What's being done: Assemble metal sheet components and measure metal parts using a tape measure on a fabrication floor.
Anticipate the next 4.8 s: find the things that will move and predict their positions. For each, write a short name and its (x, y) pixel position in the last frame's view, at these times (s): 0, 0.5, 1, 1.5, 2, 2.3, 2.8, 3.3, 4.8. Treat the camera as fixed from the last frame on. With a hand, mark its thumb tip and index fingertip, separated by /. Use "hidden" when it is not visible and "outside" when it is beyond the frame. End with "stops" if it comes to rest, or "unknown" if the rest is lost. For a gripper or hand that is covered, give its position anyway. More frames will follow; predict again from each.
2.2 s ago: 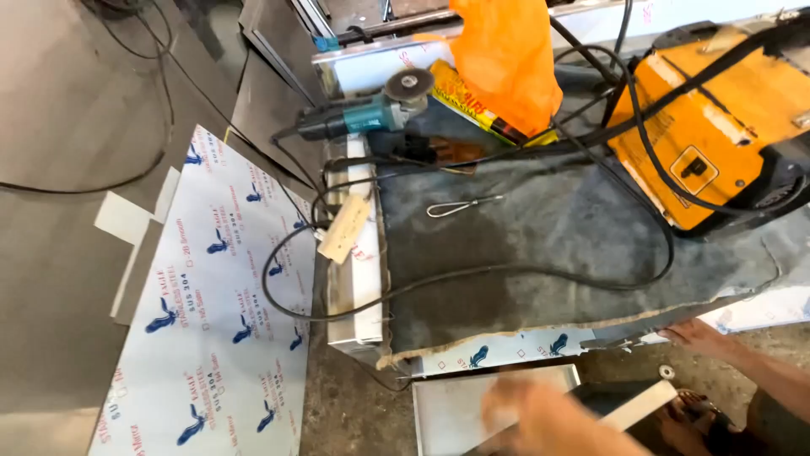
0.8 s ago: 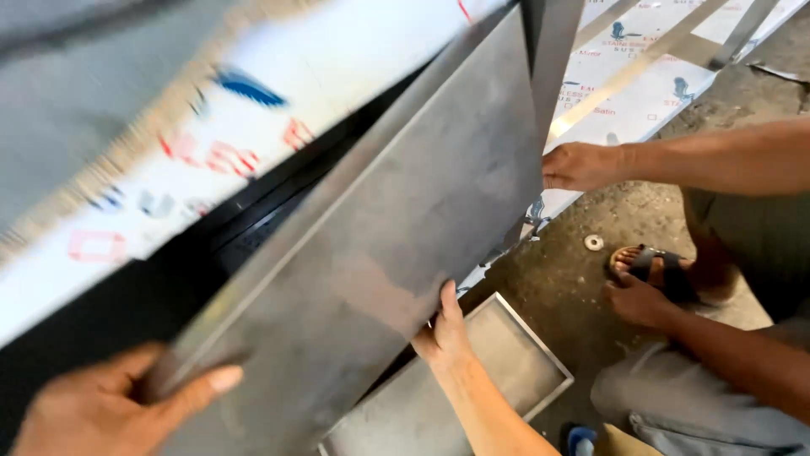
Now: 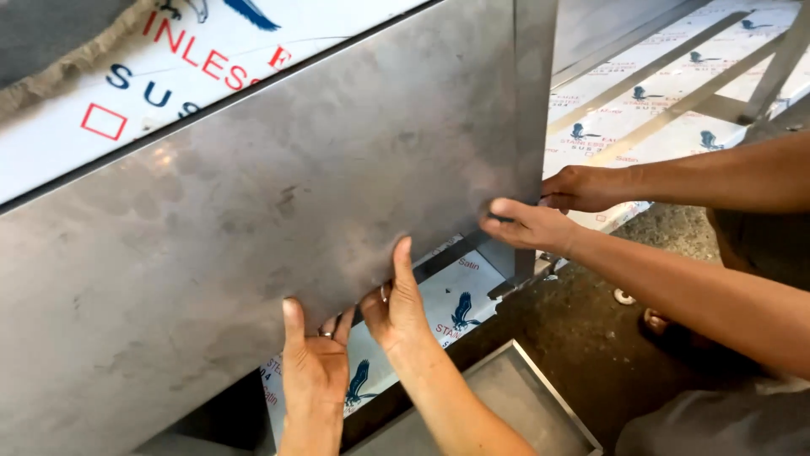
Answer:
small metal scissors: (383, 293) (455, 260) (461, 254) (471, 249) (507, 213) (531, 195) (524, 194) stops
flat steel door panel: (266, 228) (272, 216) (270, 217) (256, 228) (287, 200) (314, 187) (323, 181) (322, 174) (333, 186)
left hand: (293, 315)/(298, 293) (278, 306)/(298, 288) (281, 302)/(297, 288) (278, 302)/(298, 289) (268, 297)/(291, 279) (273, 295)/(287, 274) (272, 294)/(285, 275) (273, 293)/(285, 279) (271, 290)/(281, 272)
right hand: (415, 248)/(382, 242) (453, 268)/(448, 263) (478, 200)/(470, 238) (474, 193)/(478, 225) (511, 224)/(510, 221) (551, 201)/(539, 184) (534, 195)/(527, 188) (530, 197)/(525, 191) (525, 199)/(520, 194)

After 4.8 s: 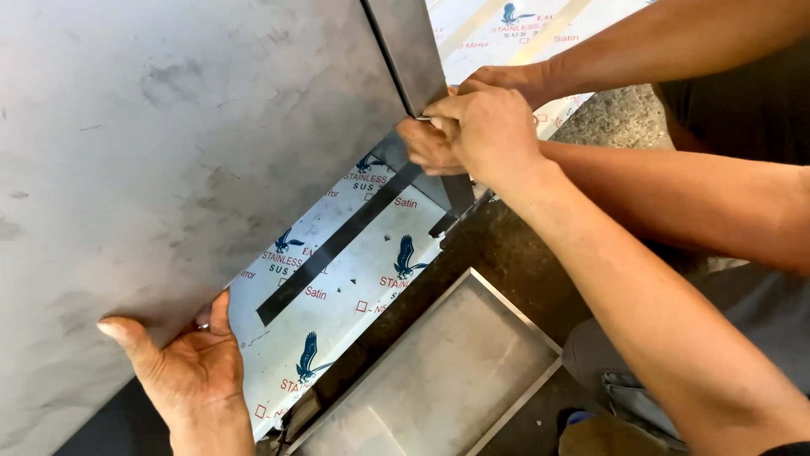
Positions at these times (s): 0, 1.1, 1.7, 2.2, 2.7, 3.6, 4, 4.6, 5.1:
small metal scissors: (427, 119) (428, 114) (370, 175) (285, 249) (338, 304) (393, 305) (390, 298) (412, 271) (456, 259)
flat steel door panel: (171, 158) (177, 168) (172, 163) (194, 192) (224, 243) (296, 304) (298, 291) (299, 287) (306, 287)
left hand: (101, 329)/(149, 283) (99, 336)/(150, 287) (102, 332)/(153, 284) (190, 355)/(193, 362) (102, 301)/(61, 319) (251, 314)/(192, 343) (247, 309)/(188, 338) (246, 306)/(188, 337) (251, 301)/(195, 326)
right hand: (435, 118)/(428, 112) (425, 119)/(430, 105) (338, 196)/(366, 184) (256, 221)/(251, 232) (326, 273)/(316, 283) (374, 297)/(383, 320) (373, 291)/(382, 315) (391, 261)/(404, 279) (442, 232)/(440, 247)

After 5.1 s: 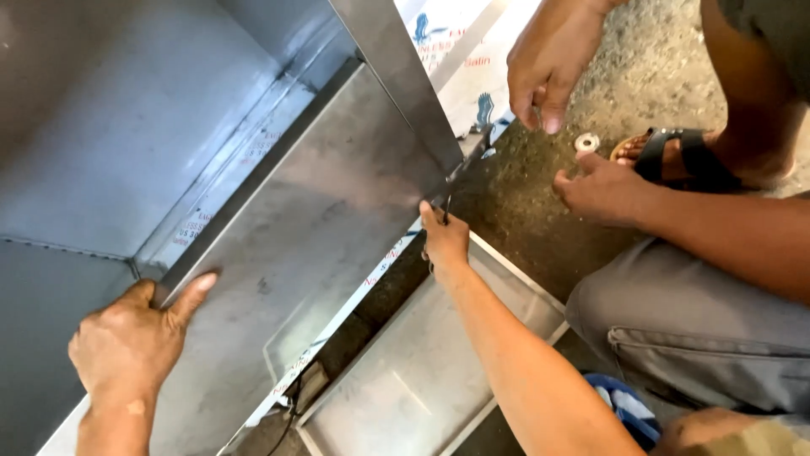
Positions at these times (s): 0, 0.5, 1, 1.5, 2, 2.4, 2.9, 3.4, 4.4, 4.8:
small metal scissors: (439, 225) (438, 202) (444, 196) (450, 192) (458, 192) (460, 193) (400, 64) (393, 58) (434, 69) (442, 219)
flat steel door panel: (272, 266) (296, 250) (325, 242) (322, 243) (325, 243) (325, 246) (325, 237) (322, 237) (317, 237) (324, 231)
left hand: (209, 285)/(156, 314) (346, 119)/(283, 132) (394, 71)/(325, 117) (388, 70)/(319, 111) (391, 70)/(321, 112) (392, 72)/(321, 113) (389, 73)/(323, 110) (386, 77)/(321, 113) stops
right hand: (422, 197)/(422, 214) (412, 182)/(418, 190) (411, 182)/(429, 178) (412, 178)/(430, 176) (421, 177)/(439, 176) (422, 176)/(442, 180) (394, 61)/(396, 48) (383, 58)/(388, 42) (402, 60)/(404, 54) (444, 200)/(440, 184)

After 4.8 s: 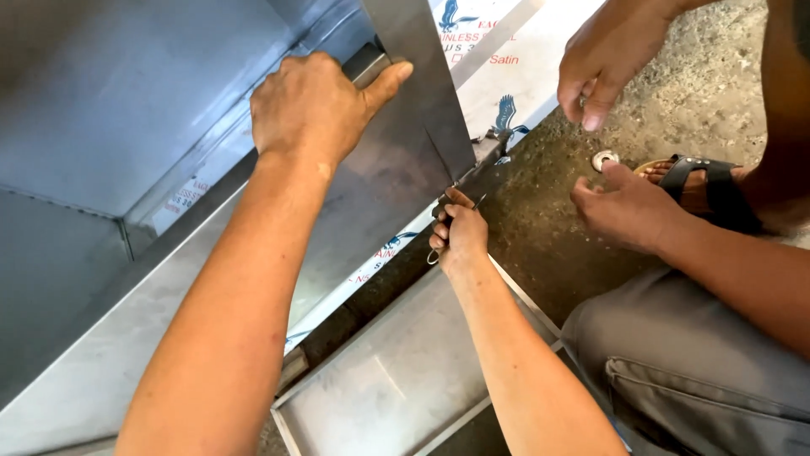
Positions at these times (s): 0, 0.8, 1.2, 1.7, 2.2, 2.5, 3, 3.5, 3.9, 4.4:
small metal scissors: (445, 228) (443, 223) (447, 219) (448, 226) (416, 342) (454, 401) (456, 401) (454, 393) (452, 399) outside
flat steel door panel: (323, 234) (324, 243) (326, 240) (201, 341) (211, 311) (205, 320) (213, 305) (228, 292) (226, 276) (248, 263)
tray-like steel panel with folded rim: (405, 374) (405, 374) (405, 374) (405, 374) (405, 374) (398, 375) (399, 375) (401, 374) (392, 369) (257, 445)
left hand: (409, 77)/(329, 111) (408, 79)/(329, 105) (411, 80)/(330, 97) (408, 103)/(335, 123) (226, 283)/(142, 314) (201, 306)/(123, 340) (195, 299)/(118, 339) (197, 297)/(121, 340) (213, 284)/(153, 332) (233, 292)/(203, 311)
right hand: (451, 208)/(448, 191) (453, 201)/(449, 190) (456, 200)/(451, 189) (454, 201)/(445, 196) (410, 355)/(422, 341) outside/(439, 433) (459, 447)/(447, 435) (450, 436)/(448, 431) (434, 439)/(439, 436) (400, 231)/(388, 218)

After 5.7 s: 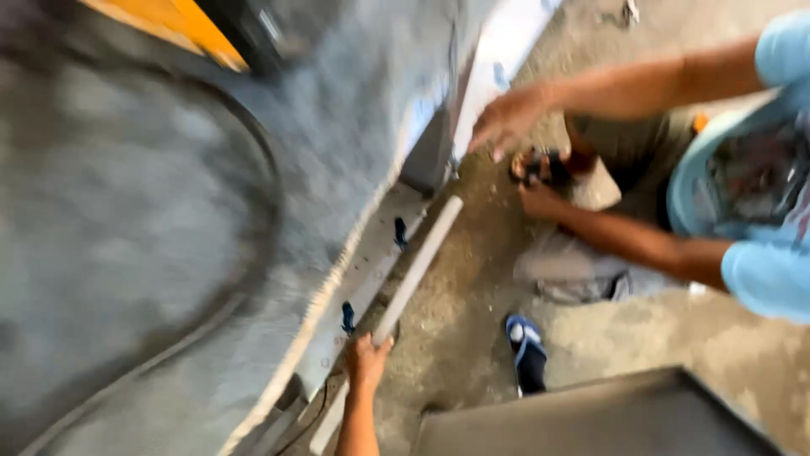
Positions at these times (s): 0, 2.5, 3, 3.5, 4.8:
flat steel door panel: (386, 323) outside outside outside hidden
tray-like steel panel with folded rim: (582, 418) hidden hidden (518, 128) (518, 128)
left hand: (392, 337)/(375, 341) outside outside outside unknown

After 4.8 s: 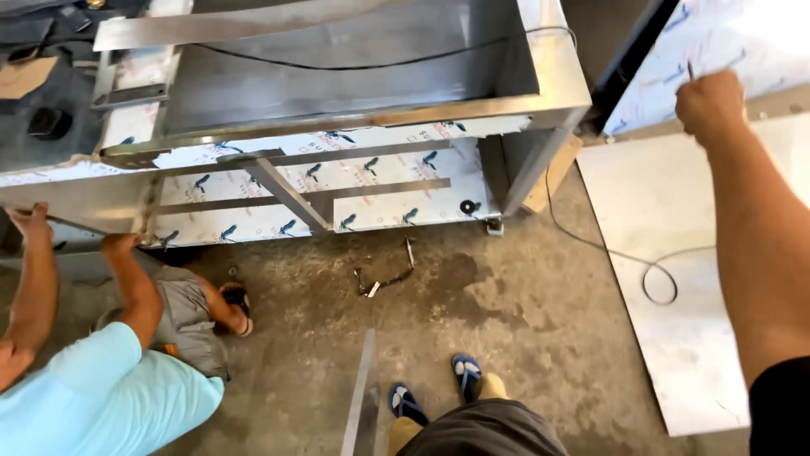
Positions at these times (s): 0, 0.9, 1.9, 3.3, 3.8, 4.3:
small metal scissors: (691, 76) (326, 444) (330, 435) (511, 389) (595, 379) (518, 342)
flat steel door panel: hidden (374, 423) (366, 442) hidden hidden (409, 441)
right hand: (677, 101)/(673, 121) (329, 451)/(331, 443) (333, 445)/(342, 438) (499, 415)/(507, 404) (581, 396)/(585, 395) (508, 363)/(521, 351)

